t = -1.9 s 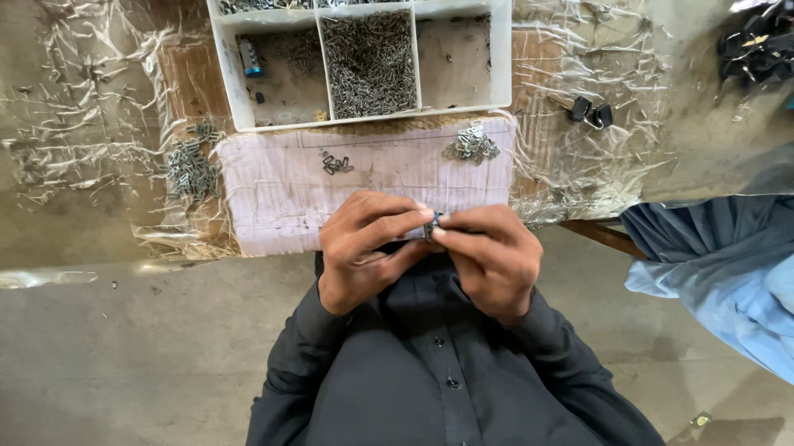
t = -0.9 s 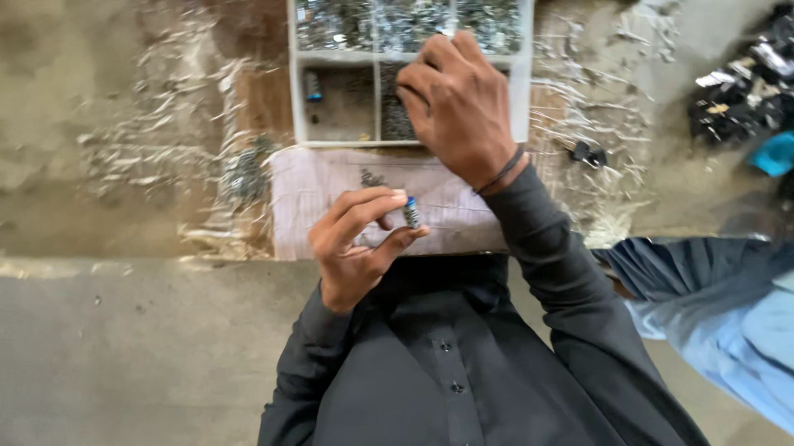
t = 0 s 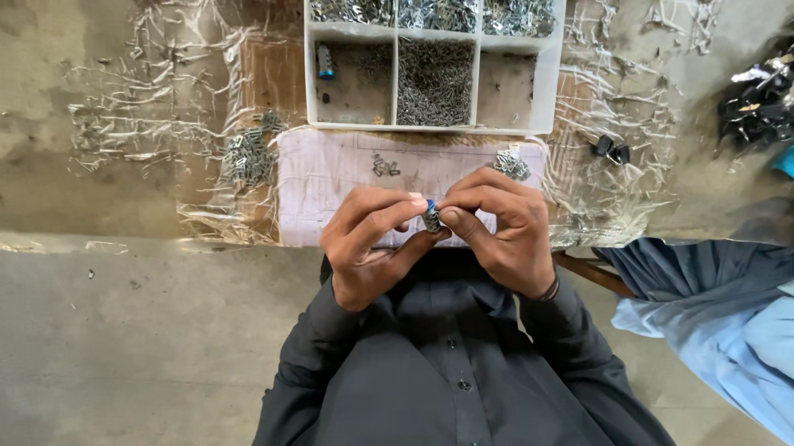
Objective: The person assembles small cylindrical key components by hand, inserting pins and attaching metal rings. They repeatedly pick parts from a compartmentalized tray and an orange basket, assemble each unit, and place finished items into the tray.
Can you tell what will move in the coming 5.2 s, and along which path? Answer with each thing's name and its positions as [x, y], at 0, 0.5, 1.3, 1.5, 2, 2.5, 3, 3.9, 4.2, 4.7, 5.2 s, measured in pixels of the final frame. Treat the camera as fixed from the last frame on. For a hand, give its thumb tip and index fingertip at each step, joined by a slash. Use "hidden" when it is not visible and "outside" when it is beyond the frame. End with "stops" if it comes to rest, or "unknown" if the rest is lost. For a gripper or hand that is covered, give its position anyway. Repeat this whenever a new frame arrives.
blue-tipped lock cylinder: [431, 216] [428, 221] [398, 224] [393, 224] [397, 233] [454, 249] [469, 258] [474, 263] [449, 246] [444, 238] [466, 240]
left hand: [440, 228]/[421, 202] [435, 230]/[421, 210] [415, 238]/[388, 211] [411, 241]/[381, 212] [413, 249]/[384, 218] [462, 268]/[450, 236] [474, 274]/[467, 241] [475, 282]/[473, 245] [455, 267]/[443, 229] [452, 261]/[441, 222] [472, 259]/[461, 223]
right hand: [443, 211]/[442, 204] [442, 226]/[440, 213] [458, 295]/[463, 275] [436, 278]/[435, 265] [413, 248]/[407, 226] [492, 282]/[492, 274] [484, 263]/[500, 258] [486, 255]/[479, 244] [455, 238]/[487, 194] [446, 231]/[481, 180] [495, 235]/[484, 222]

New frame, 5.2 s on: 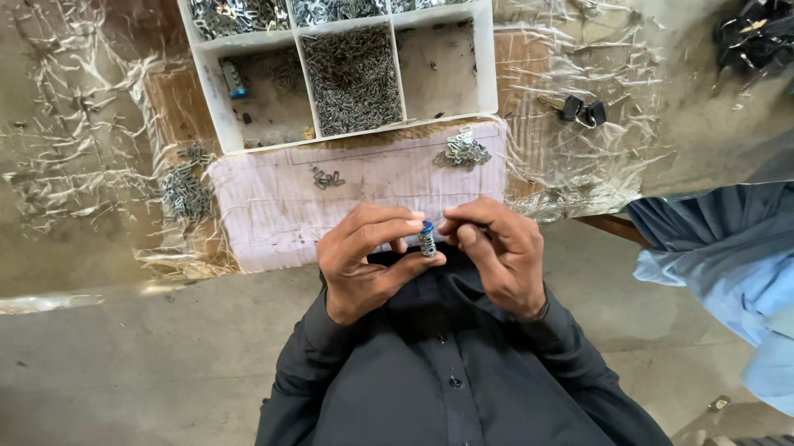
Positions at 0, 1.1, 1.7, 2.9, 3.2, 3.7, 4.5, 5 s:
blue-tipped lock cylinder: [427, 239] [181, 290] [229, 266] [309, 269] [311, 269] [320, 259] [235, 278] [296, 263]
left hand: [439, 257]/[416, 224] [220, 289]/[153, 291] [257, 269]/[201, 260] [331, 277]/[285, 261] [337, 279]/[288, 261] [331, 264]/[296, 260] [262, 281]/[212, 276] [316, 271]/[274, 260]
right hand: [463, 224]/[450, 211] [259, 261]/[226, 196] [260, 261]/[219, 184] [341, 272]/[327, 270] [362, 270]/[346, 259] [344, 262]/[340, 256] [283, 258]/[257, 206] [337, 266]/[327, 257]

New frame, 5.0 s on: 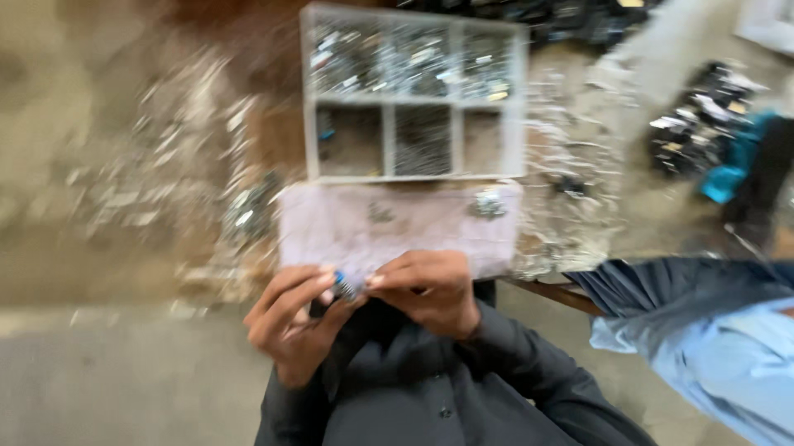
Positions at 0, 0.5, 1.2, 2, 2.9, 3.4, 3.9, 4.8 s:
blue-tipped lock cylinder: [344, 285] [402, 275] [422, 283] [459, 258] [460, 254] [449, 256] hidden hidden
pair of black-headed keys: [568, 186] [568, 186] [568, 186] [568, 186] [495, 255] [474, 251] hidden hidden
left hand: [359, 296]/[327, 280] [412, 289]/[389, 264] [433, 297]/[413, 268] [449, 264]/[459, 251] [457, 259]/[461, 244] [449, 263]/[446, 243] [405, 259]/[392, 242] [404, 262]/[393, 248]
right hand: [377, 293]/[373, 282] [429, 281]/[432, 271] [437, 292]/[433, 283] [490, 261]/[490, 246] [496, 260]/[497, 246] [473, 260]/[474, 238] [597, 162]/[651, 62] [438, 279]/[443, 264]

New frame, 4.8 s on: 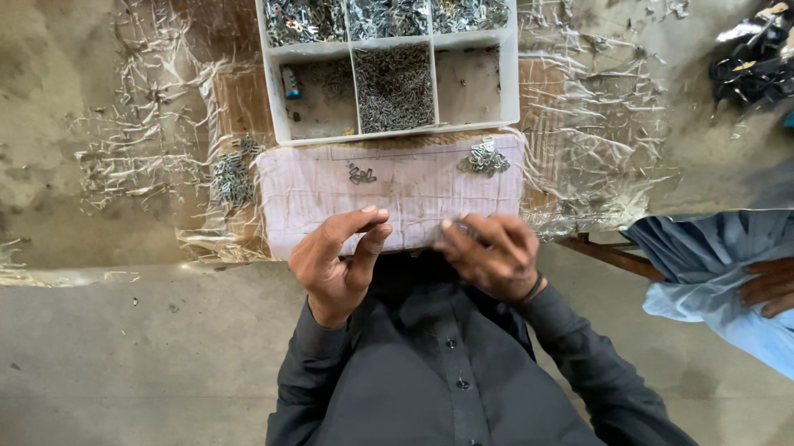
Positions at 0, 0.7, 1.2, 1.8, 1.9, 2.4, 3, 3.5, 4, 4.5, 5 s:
blue-tipped lock cylinder: [290, 82] [290, 82] [290, 82] [349, 106] [360, 111] [419, 135] [393, 88] [377, 72] [381, 77] [385, 75] [385, 82]
left hand: [386, 223]/[370, 209] [390, 221]/[374, 207] [343, 139]/[346, 121] [301, 91]/[301, 76] [301, 84]/[297, 75] [413, 141]/[420, 102] [399, 104]/[387, 52] [382, 83]/[360, 39] [389, 90]/[364, 42] [395, 89]/[371, 48] [394, 91]/[375, 56]
right hand: [442, 240]/[444, 224] [456, 230]/[464, 204] [486, 203]/[497, 188] [463, 182]/[472, 172] [462, 180]/[469, 169] [438, 142]/[436, 125] [422, 87]/[431, 70] [400, 58]/[405, 52] [398, 65]/[403, 63] [408, 69]/[407, 72] [399, 82]/[405, 72]

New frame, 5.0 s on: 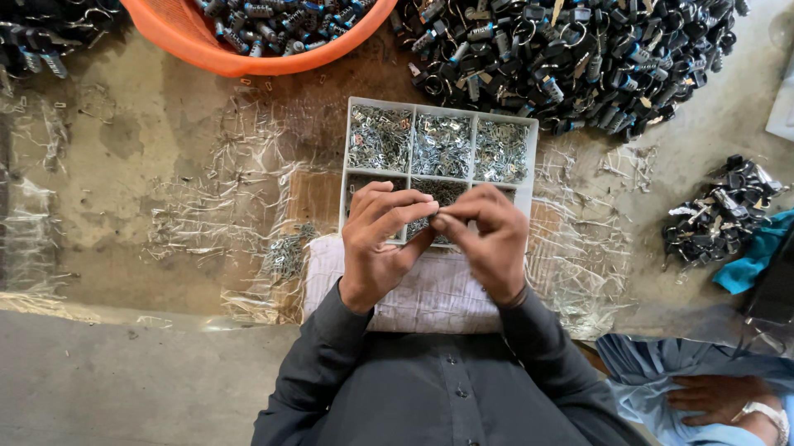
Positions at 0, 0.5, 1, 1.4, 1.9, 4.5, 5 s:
right hand: [440, 218]/[445, 212] [441, 199]/[448, 192] [452, 221]/[459, 212] [449, 221]/[454, 210] [444, 222]/[452, 214] unknown

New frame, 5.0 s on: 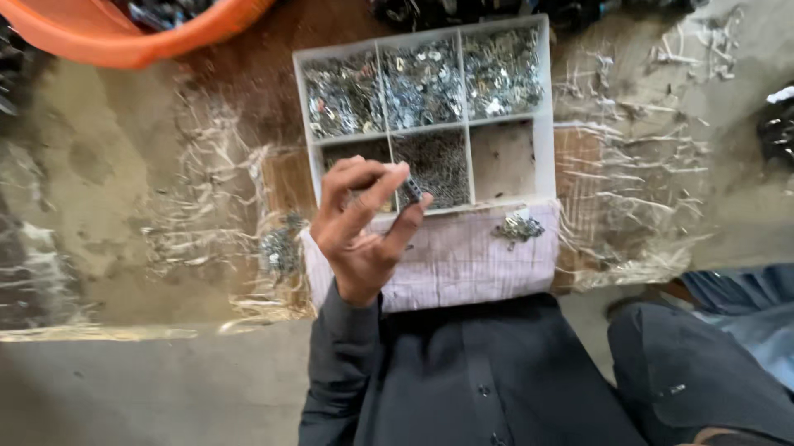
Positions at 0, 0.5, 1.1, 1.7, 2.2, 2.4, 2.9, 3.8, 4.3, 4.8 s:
left hand: [426, 200]/[403, 171] [428, 197]/[406, 170] [412, 198]/[391, 166] [415, 193]/[388, 164] [418, 193]/[389, 166] [419, 194]/[391, 168] [420, 195]/[397, 170] [415, 193]/[400, 166] [418, 197]/[407, 169] [419, 195]/[409, 169]

